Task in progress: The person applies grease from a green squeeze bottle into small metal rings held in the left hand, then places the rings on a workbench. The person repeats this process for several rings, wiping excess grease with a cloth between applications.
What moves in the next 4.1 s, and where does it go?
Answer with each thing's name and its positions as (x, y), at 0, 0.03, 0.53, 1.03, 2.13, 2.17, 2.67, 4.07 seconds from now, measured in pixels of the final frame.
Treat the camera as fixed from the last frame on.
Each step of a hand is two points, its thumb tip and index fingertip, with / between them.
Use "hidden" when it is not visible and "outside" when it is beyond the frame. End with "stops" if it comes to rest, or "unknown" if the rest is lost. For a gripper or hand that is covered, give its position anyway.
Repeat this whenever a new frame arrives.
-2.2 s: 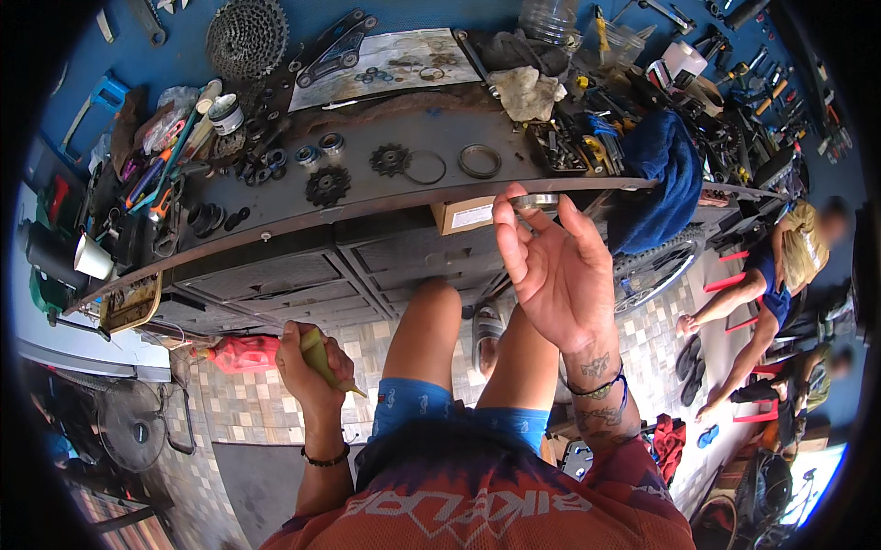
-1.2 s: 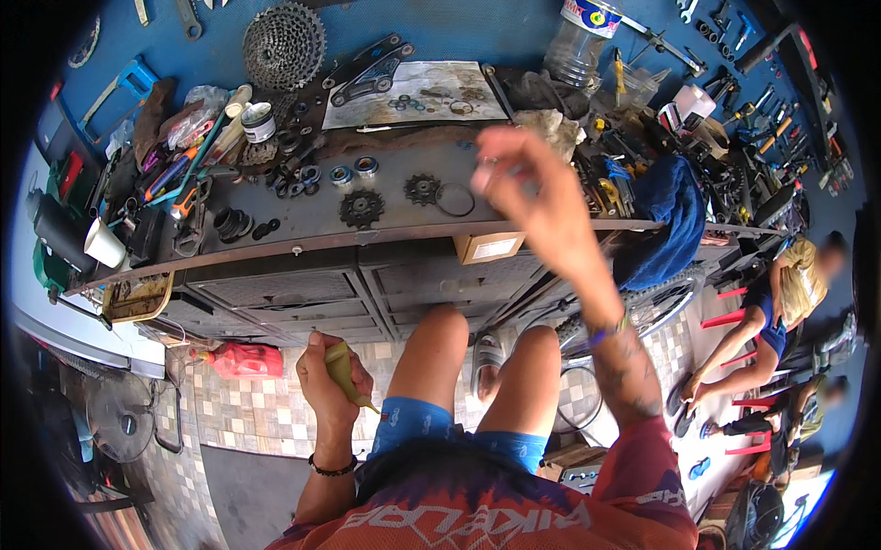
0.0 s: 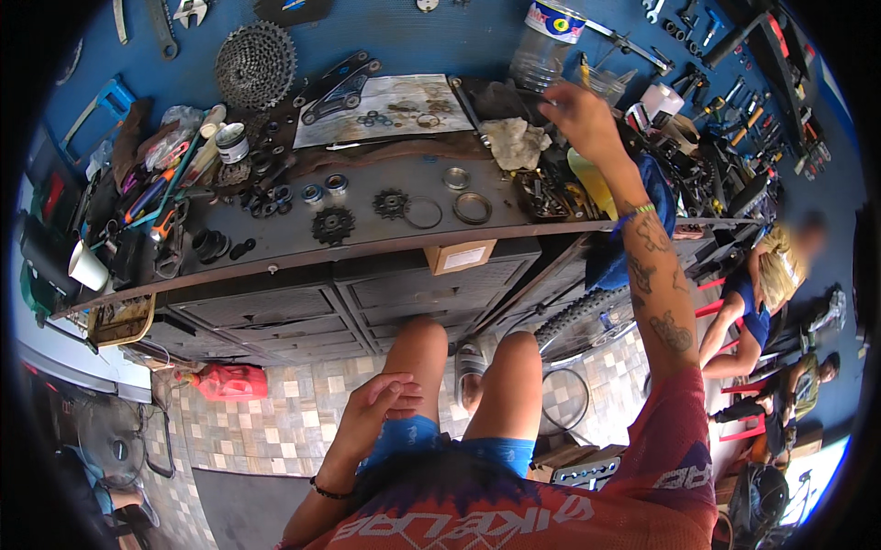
large thin seal ring: (423, 212) (423, 212) (423, 212) (423, 212) (423, 212) (423, 212) (423, 212) (434, 306)
small thin seal ring: (428, 120) (428, 120) (429, 124) hidden (458, 178) (457, 178) (457, 175) hidden
left hand: (398, 383)/(412, 378) (395, 382)/(409, 377) (390, 378)/(404, 372) (343, 319)/(374, 318) (348, 312)/(354, 300) (347, 318)/(353, 306) (346, 327)/(352, 316) (400, 309)/(418, 308)
right hand: (544, 111)/(551, 101) (524, 107)/(528, 96) (422, 134)/(435, 126) (374, 251)/(375, 245) (472, 193)/(456, 169) (472, 194)/(455, 170) (474, 192)/(452, 167) (466, 297)/(456, 303)

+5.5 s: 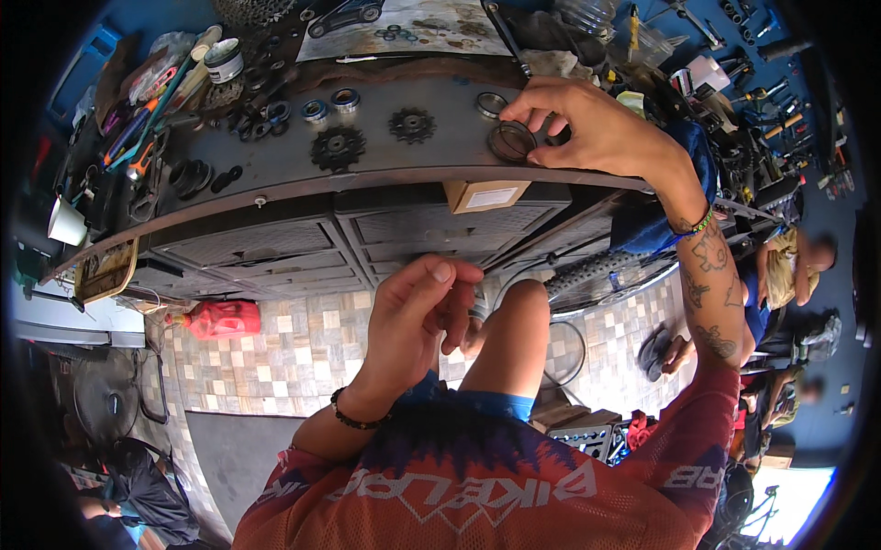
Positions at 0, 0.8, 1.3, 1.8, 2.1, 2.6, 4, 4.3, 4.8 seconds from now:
left hand: (440, 266)/(474, 275) (447, 206)/(480, 171) (456, 170)/(487, 153) (456, 162)/(491, 152) (453, 165)/(492, 156) (444, 160)/(493, 155) (444, 167)/(493, 160) (446, 153)/(483, 148) (417, 96)/(469, 92)
right hand: (536, 155)/(516, 118) (529, 158)/(510, 124) (522, 158)/(507, 129) (535, 183)/(528, 154) (531, 208)/(536, 167) (529, 220)/(533, 168) (526, 227)/(535, 167) (534, 215)/(539, 166) (570, 128)/(539, 107)

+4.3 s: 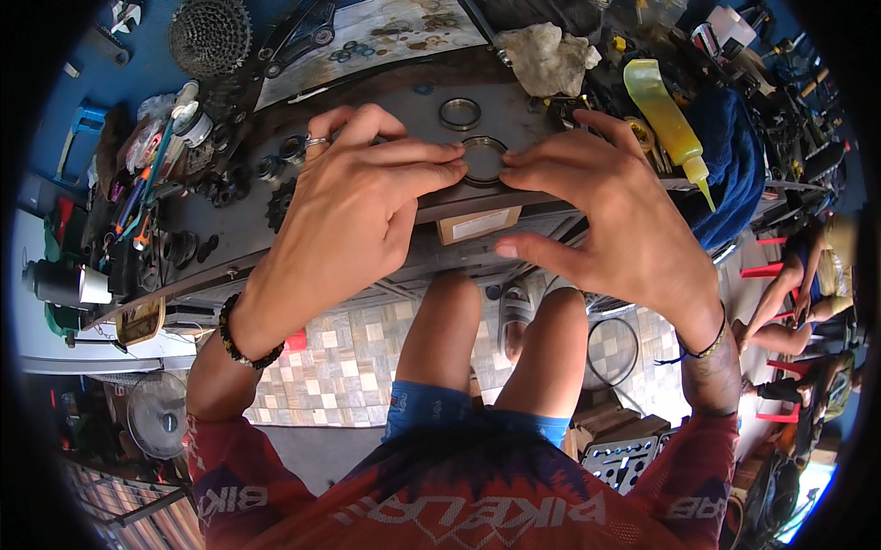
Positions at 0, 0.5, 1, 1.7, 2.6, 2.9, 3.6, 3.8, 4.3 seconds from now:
dirty off-white cloth: (548, 59) (548, 59) (548, 59) (548, 59) (548, 59) (548, 59) (520, 16) (450, 33) (338, 199)
left hand: (404, 188)/(449, 172) (362, 126)/(424, 105) (395, 141)/(438, 127) (402, 139)/(440, 127) (400, 130)/(445, 118) (405, 120)/(446, 113) (399, 57)/(445, 4) (390, 37)/outside (321, 210)/(312, 177)
right hand: (522, 247)/(524, 181) (562, 121)/(514, 102) (538, 142)/(492, 119) (532, 143)/(483, 119) (516, 129)/(480, 112) (530, 84)/(497, 73) (538, 7)/outside (468, 23)/(473, 4) (435, 119)/(448, 83)

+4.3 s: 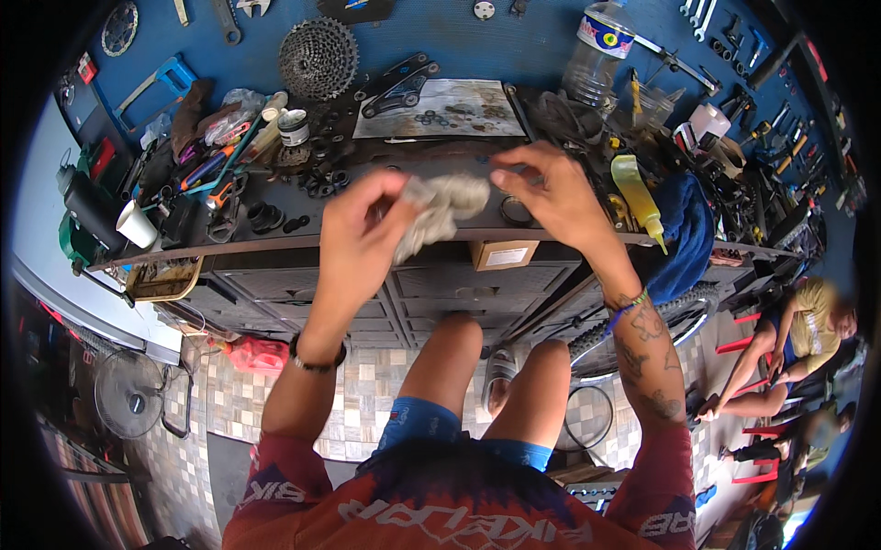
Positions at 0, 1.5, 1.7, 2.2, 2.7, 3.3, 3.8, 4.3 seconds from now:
large metal bearing ring: (516, 210) (452, 165) (434, 165) stops
dirty off-white cloth: (438, 209) (429, 384) (424, 385) (418, 373) (416, 332) (447, 341) (493, 193) (493, 193)
left hand: (425, 213)/(423, 191) (421, 381)/(421, 380) (415, 382)/(415, 381) (403, 368)/(405, 363) (409, 345)/(415, 325) (356, 310)/(361, 308) (425, 89)/(390, 47) (421, 82)/(389, 59)
right hand: (498, 179)/(504, 159) (452, 159)/(460, 151) (446, 163)/(461, 151) (410, 186)/(419, 176) (434, 334)/(422, 307) (468, 331)/(492, 311) (513, 177)/(532, 147) (575, 370)/(586, 353)

